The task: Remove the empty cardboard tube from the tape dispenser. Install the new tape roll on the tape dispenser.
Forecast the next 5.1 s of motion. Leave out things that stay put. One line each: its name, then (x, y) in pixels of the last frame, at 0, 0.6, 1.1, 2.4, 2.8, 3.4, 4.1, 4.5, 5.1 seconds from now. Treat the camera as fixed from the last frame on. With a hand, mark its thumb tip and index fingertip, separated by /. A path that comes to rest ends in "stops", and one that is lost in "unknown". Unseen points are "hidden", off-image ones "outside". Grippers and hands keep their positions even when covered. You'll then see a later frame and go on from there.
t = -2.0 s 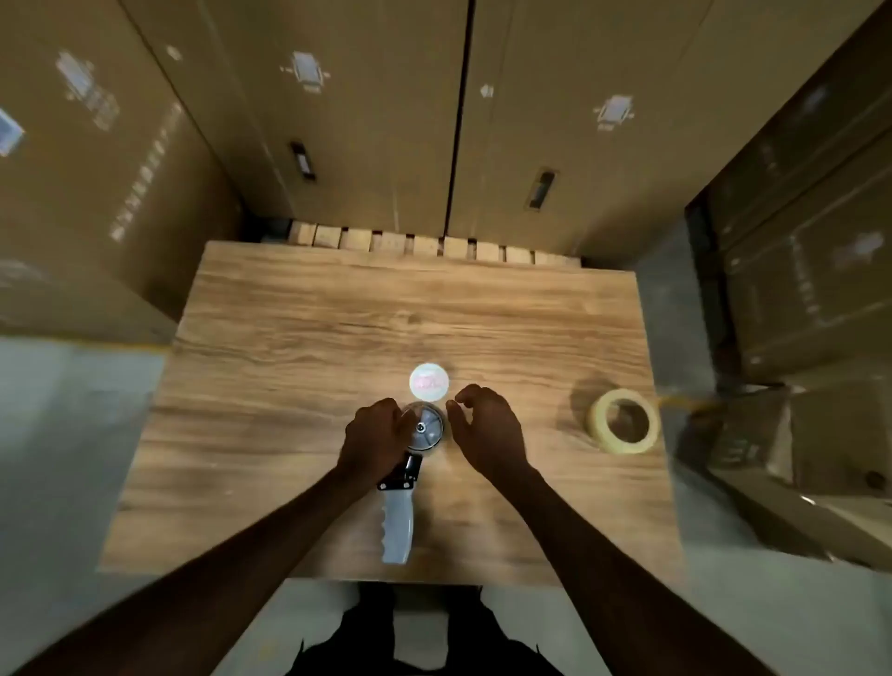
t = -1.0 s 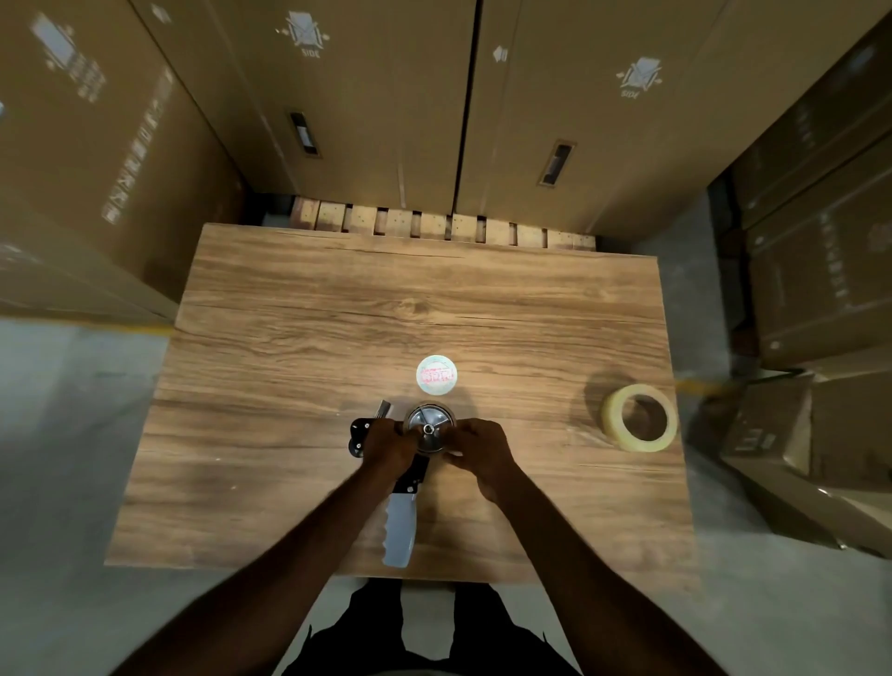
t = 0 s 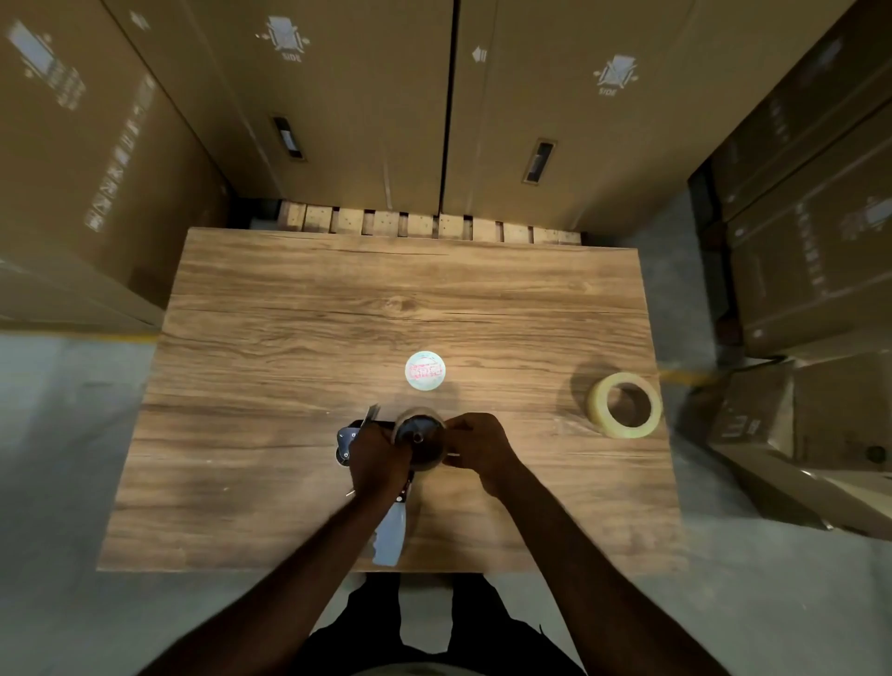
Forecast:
empty cardboard tube: (420, 438) (463, 419) (534, 370) (534, 357) stops
roll of clear yellowish tape: (624, 404) (624, 404) (624, 404) (616, 403) (590, 390) (474, 365) (408, 351) (404, 361) (402, 366)
left hand: (405, 439)/(403, 442) (460, 409)/(428, 425) (525, 374)/(511, 387) (450, 405)/(459, 405) (465, 391)/(466, 391) (460, 377)/(465, 372) (402, 342)/(398, 354) (391, 338)/(390, 360) (372, 329)/(392, 352)
right hand: (435, 437)/(443, 439) (469, 397)/(477, 425) (541, 365)/(548, 382) (608, 446)/(642, 375) (594, 442)/(620, 363) (490, 422)/(505, 313) (425, 427)/(442, 389) (442, 427)/(436, 399) (439, 402)/(453, 349)

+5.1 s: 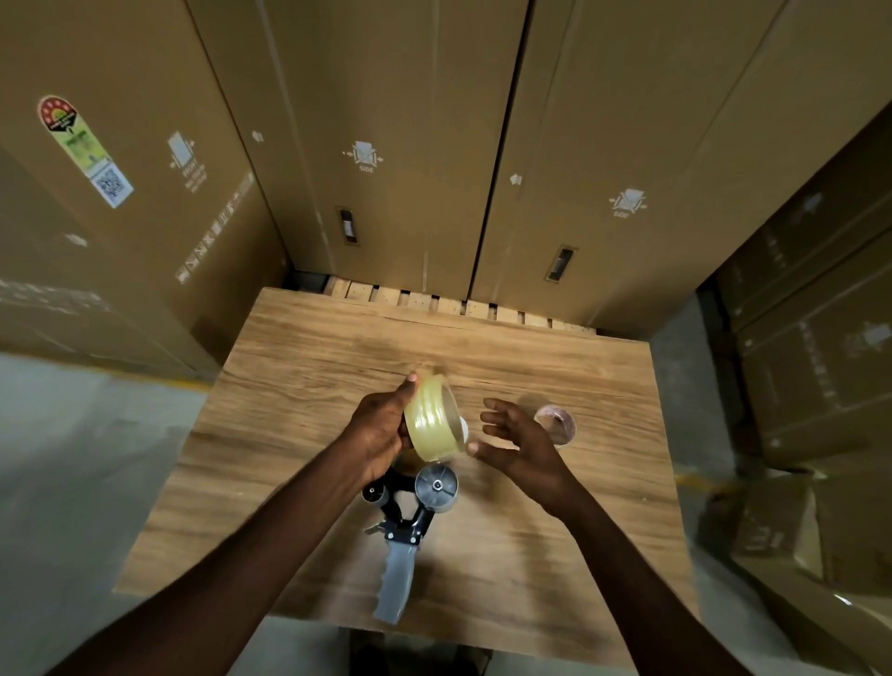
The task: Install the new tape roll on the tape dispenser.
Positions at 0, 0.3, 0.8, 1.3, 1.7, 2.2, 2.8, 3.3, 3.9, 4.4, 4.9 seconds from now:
roll of clear yellowish tape: (435, 417) (439, 432) (432, 450) (435, 478) stops
left hand: (418, 376)/(430, 401) (425, 378)/(444, 405) (417, 389)/(426, 430) (425, 463)/(411, 478) (420, 467)/(408, 485) (425, 477)/(402, 465) (432, 461)/(414, 466) (425, 456)/(417, 453) (422, 464)/(411, 468) (420, 471)/(408, 466) (417, 481)/(406, 467)
right hand: (468, 449)/(483, 405) (454, 434)/(455, 391) (454, 443)/(447, 446) (456, 476)/(458, 488) (455, 472)/(456, 490) (454, 471)/(457, 489) (455, 480)/(462, 500) (456, 475)/(461, 496) (461, 475)/(466, 490) (462, 475)/(468, 487) (461, 472)/(458, 479)

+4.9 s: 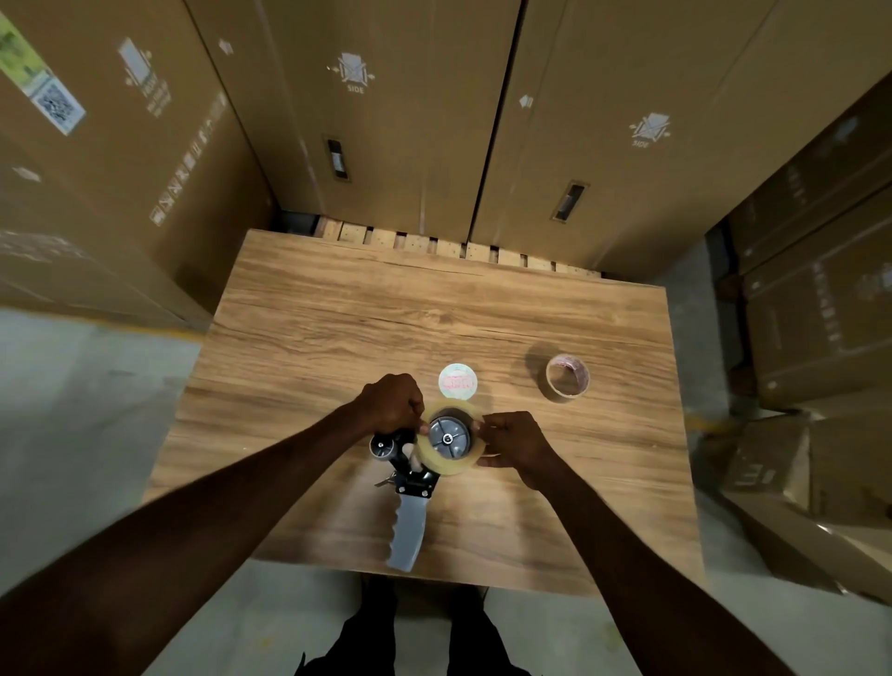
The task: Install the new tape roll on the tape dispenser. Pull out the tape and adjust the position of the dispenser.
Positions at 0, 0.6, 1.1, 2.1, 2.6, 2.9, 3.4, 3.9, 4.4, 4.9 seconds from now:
tape dispenser with grey handle: (414, 479) (407, 487) (404, 491) (431, 477) stops
roll of clear yellowish tape: (450, 436) (443, 447) (442, 452) (465, 437) stops
left hand: (429, 435)/(416, 421) (421, 449)/(404, 439) (416, 453)/(411, 431) (444, 438)/(433, 412) (426, 452)/(417, 449) (434, 463)/(423, 452) (434, 465)/(424, 463) (436, 467)/(421, 457) (416, 458)/(416, 460) (417, 454)/(420, 452)
right hand: (474, 425)/(469, 432) (463, 447)/(461, 449) (460, 451)/(461, 451) (487, 431)/(485, 431) (488, 432)/(494, 445) (500, 456)/(504, 465) (503, 473)/(506, 489) (502, 470)/(504, 484) (476, 478)/(490, 482) (402, 528)/(435, 507)

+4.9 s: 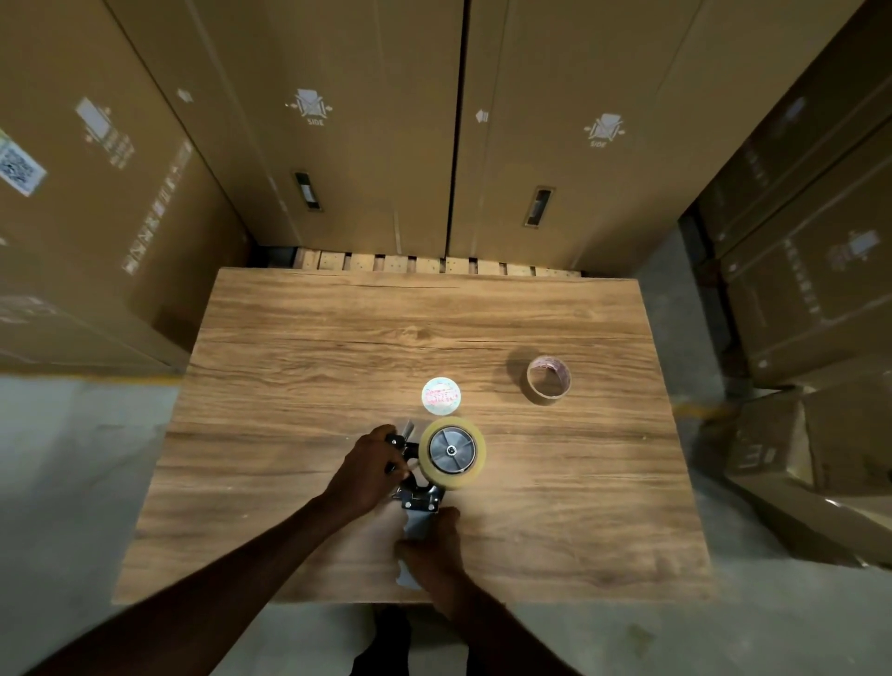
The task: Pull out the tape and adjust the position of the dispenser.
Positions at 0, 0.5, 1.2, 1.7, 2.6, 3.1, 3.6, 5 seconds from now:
tape dispenser with grey handle: (421, 492) (450, 460) (468, 464) (463, 460) (464, 466) (456, 472) (460, 467) (469, 466)
roll of clear yellowish tape: (452, 452) (473, 425) (477, 427) (470, 422) (470, 430) (464, 432) (471, 430) (480, 408)
left hand: (403, 474)/(406, 472) (397, 456)/(399, 454) (401, 465)/(392, 469) (398, 473)/(391, 472) (391, 478)/(389, 478) (380, 486)/(384, 465) (363, 479)/(374, 484) (406, 464)/(413, 462)
right hand: (395, 552)/(427, 526) (431, 502)/(454, 491) (456, 494)/(463, 502) (453, 479)/(476, 484) (454, 485)/(491, 508) (445, 516)/(456, 518) (447, 505)/(456, 513) (469, 502)/(505, 453)

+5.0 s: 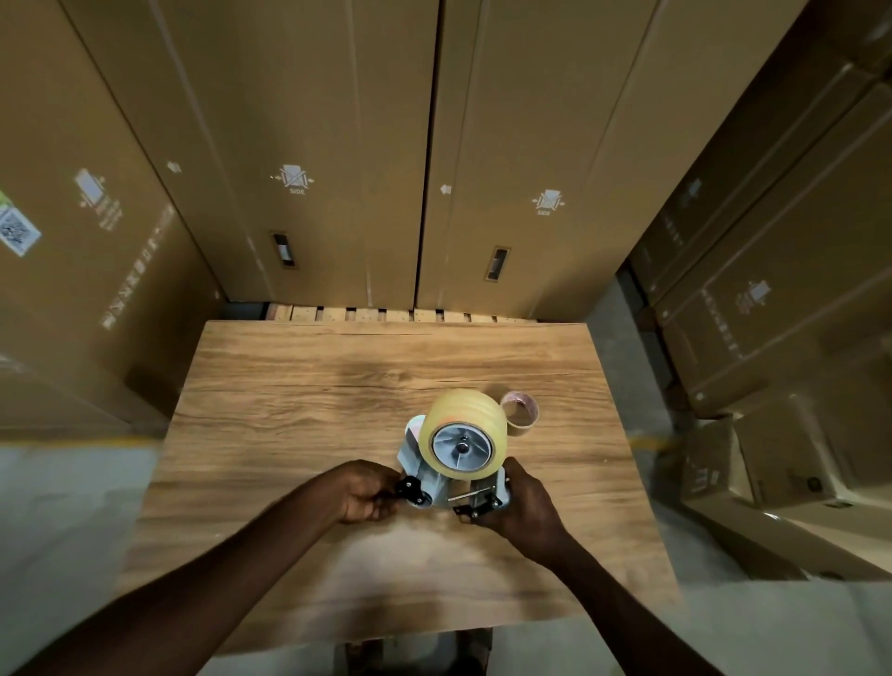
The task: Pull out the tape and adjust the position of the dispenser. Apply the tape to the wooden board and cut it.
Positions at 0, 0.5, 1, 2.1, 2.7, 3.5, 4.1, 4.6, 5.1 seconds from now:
tape dispenser with grey handle: (457, 488) (457, 476) (446, 489) (479, 530) (476, 534) (478, 562) (501, 589) outside outside
roll of clear yellowish tape: (464, 435) (458, 437) (451, 439) (483, 487) (480, 490) (483, 516) (502, 546) (577, 631) (570, 632)
left hand: (399, 492)/(406, 488) (402, 462)/(407, 460) (391, 470)/(389, 472) (373, 451)/(374, 453) (366, 455)/(378, 448) (382, 471)/(373, 461) (385, 472)/(370, 466) (384, 477)/(369, 470) (423, 542)/(399, 510)

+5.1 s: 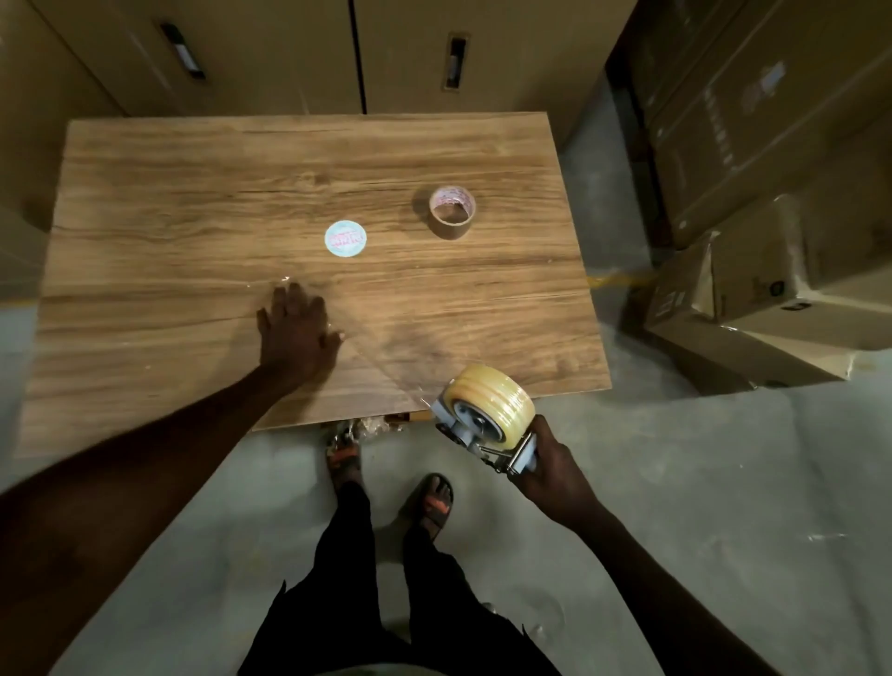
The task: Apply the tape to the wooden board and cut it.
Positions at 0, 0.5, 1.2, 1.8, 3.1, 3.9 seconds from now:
tape dispenser with grey handle: (486, 446) (489, 460) (508, 454) (499, 463) (485, 441) (301, 289)
roll of clear yellowish tape: (488, 407) (493, 420) (530, 407) (516, 414) (502, 385) (309, 244)
left hand: (341, 339)/(316, 311) (382, 360)/(332, 313) (380, 361)/(333, 312) (380, 362)/(333, 310) (335, 412)/(327, 385) (258, 346)/(245, 316)
right hand: (507, 471)/(515, 429) (509, 485)/(520, 442) (501, 489)/(516, 465) (493, 489)/(519, 468) (485, 476)/(501, 450) (301, 327)/(302, 328)

